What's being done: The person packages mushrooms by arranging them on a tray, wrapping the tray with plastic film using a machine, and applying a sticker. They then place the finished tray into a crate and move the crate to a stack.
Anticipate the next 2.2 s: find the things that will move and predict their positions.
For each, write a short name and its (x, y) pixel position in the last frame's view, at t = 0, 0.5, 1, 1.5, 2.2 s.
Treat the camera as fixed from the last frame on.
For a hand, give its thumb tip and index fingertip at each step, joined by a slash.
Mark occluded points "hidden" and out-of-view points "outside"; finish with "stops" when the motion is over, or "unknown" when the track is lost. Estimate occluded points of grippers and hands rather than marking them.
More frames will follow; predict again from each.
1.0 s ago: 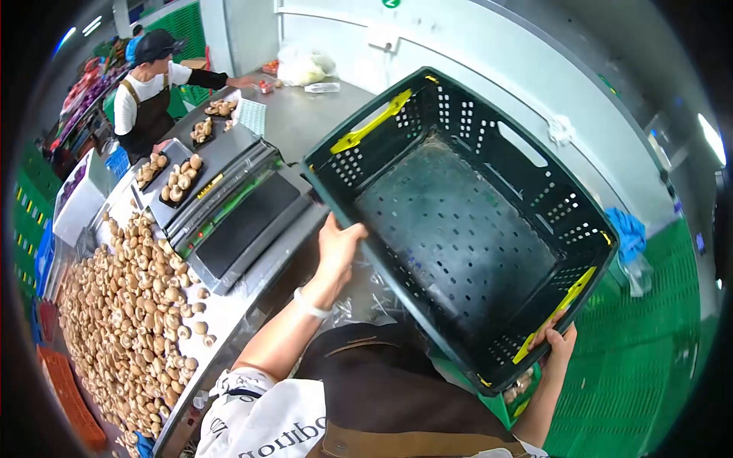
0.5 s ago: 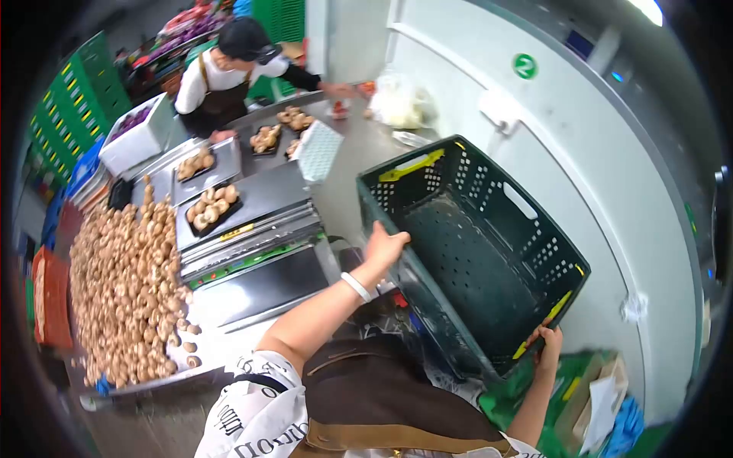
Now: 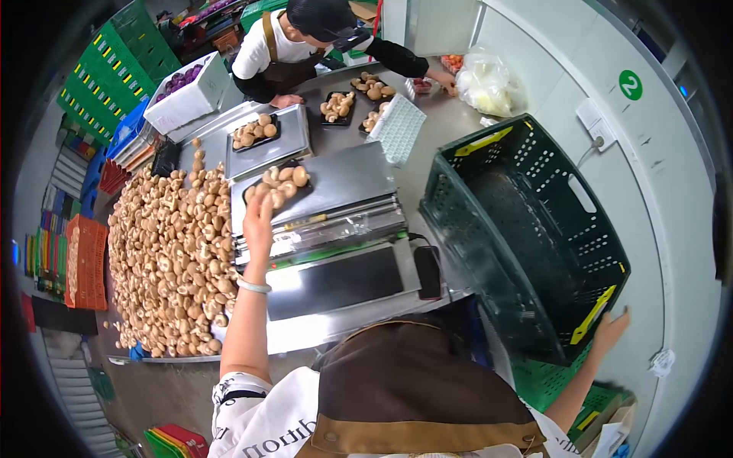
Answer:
black tray of mushrooms: (278, 187) (284, 183) (304, 181) (303, 182) (294, 179)
clear plastic wrapping film: (324, 230) (324, 230) (324, 230) (324, 230) (299, 211)
left hand: (276, 200)/(273, 192) (281, 199)/(269, 168) (304, 198)/(297, 166) (298, 193)/(290, 166) (234, 209)/(234, 220)
right hand: (610, 310)/(618, 304) (311, 189)/(303, 168) (314, 191)/(309, 165) (319, 176)/(321, 161) (366, 184)/(370, 193)

